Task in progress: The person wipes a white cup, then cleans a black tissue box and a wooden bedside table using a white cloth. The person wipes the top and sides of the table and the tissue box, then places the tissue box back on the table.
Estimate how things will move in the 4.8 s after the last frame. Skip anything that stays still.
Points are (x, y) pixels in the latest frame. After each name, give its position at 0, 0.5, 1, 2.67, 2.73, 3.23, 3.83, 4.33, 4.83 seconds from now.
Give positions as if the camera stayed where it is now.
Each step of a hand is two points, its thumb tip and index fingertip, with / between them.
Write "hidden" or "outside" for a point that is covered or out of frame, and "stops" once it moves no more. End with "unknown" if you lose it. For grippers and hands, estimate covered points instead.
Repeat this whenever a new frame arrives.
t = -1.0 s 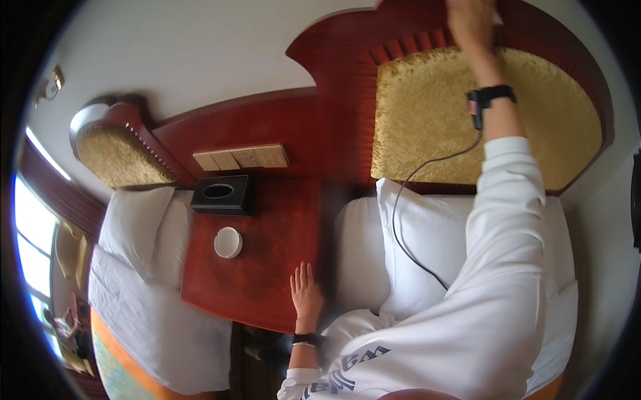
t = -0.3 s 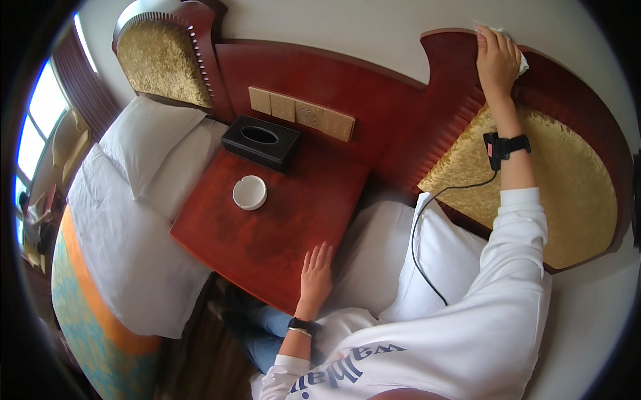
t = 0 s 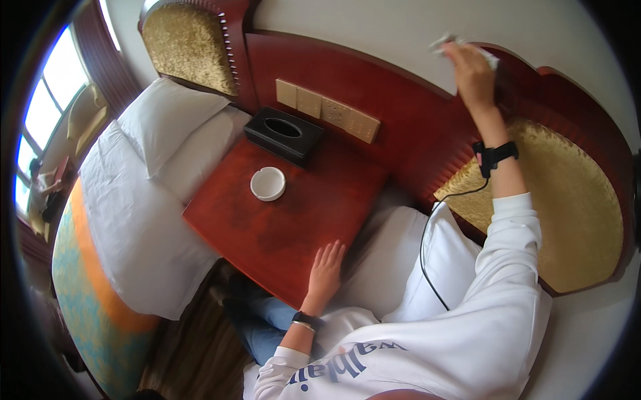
white cloth: (471, 52) (441, 92) (317, 40) (399, 133) (387, 161) (366, 169) (267, 280) (251, 286) (188, 228)
left hand: (336, 268)/(342, 245) (341, 272)/(346, 248) (347, 276)/(350, 252) (338, 262)/(342, 237) (338, 261)/(343, 237) (360, 220)/(351, 202) (315, 281)/(304, 266) (284, 263)/(270, 247) (214, 213)/(197, 209)
right hand: (458, 55)/(453, 48) (411, 90)/(424, 75) (297, 51)/(300, 33) (413, 144)/(401, 126) (396, 167)/(389, 152) (360, 183)/(358, 167) (315, 303)/(297, 287) (274, 283)/(254, 286) (204, 238)/(186, 232)

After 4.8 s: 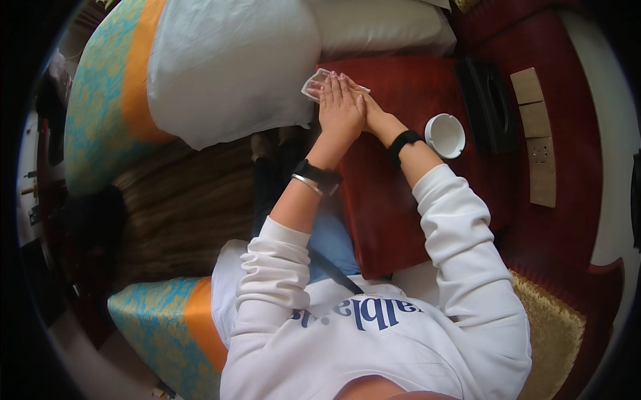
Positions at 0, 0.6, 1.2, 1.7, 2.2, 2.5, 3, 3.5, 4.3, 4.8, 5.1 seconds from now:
white cloth: (317, 86) (363, 53) (430, 72) (362, 146) (391, 255) (398, 223) (385, 71) (427, 78) (495, 199) stops
white ashtray-like cup: (446, 135) (446, 135) (446, 135) (446, 135) (448, 136) (445, 133) (359, 101) (382, 119) (426, 153) (441, 175) (441, 175)
left hand: (360, 96)/(342, 74) (354, 93)/(337, 69) (354, 93)/(338, 69) (359, 93)/(346, 65) (453, 157)/(453, 117) (435, 149)/(455, 112) (362, 119)/(354, 67) (380, 137)/(384, 88) (416, 166)/(434, 129) (569, 329)/(576, 316) unknown
right hand: (327, 112)/(312, 89) (353, 66)/(354, 47) (409, 69)/(432, 66) (348, 168)/(352, 142) (393, 269)/(380, 262) (400, 239)/(389, 227) (379, 85)/(381, 66) (415, 86)/(427, 73) (487, 207)/(497, 196) (490, 209)/(501, 197) (493, 208)/(501, 196)

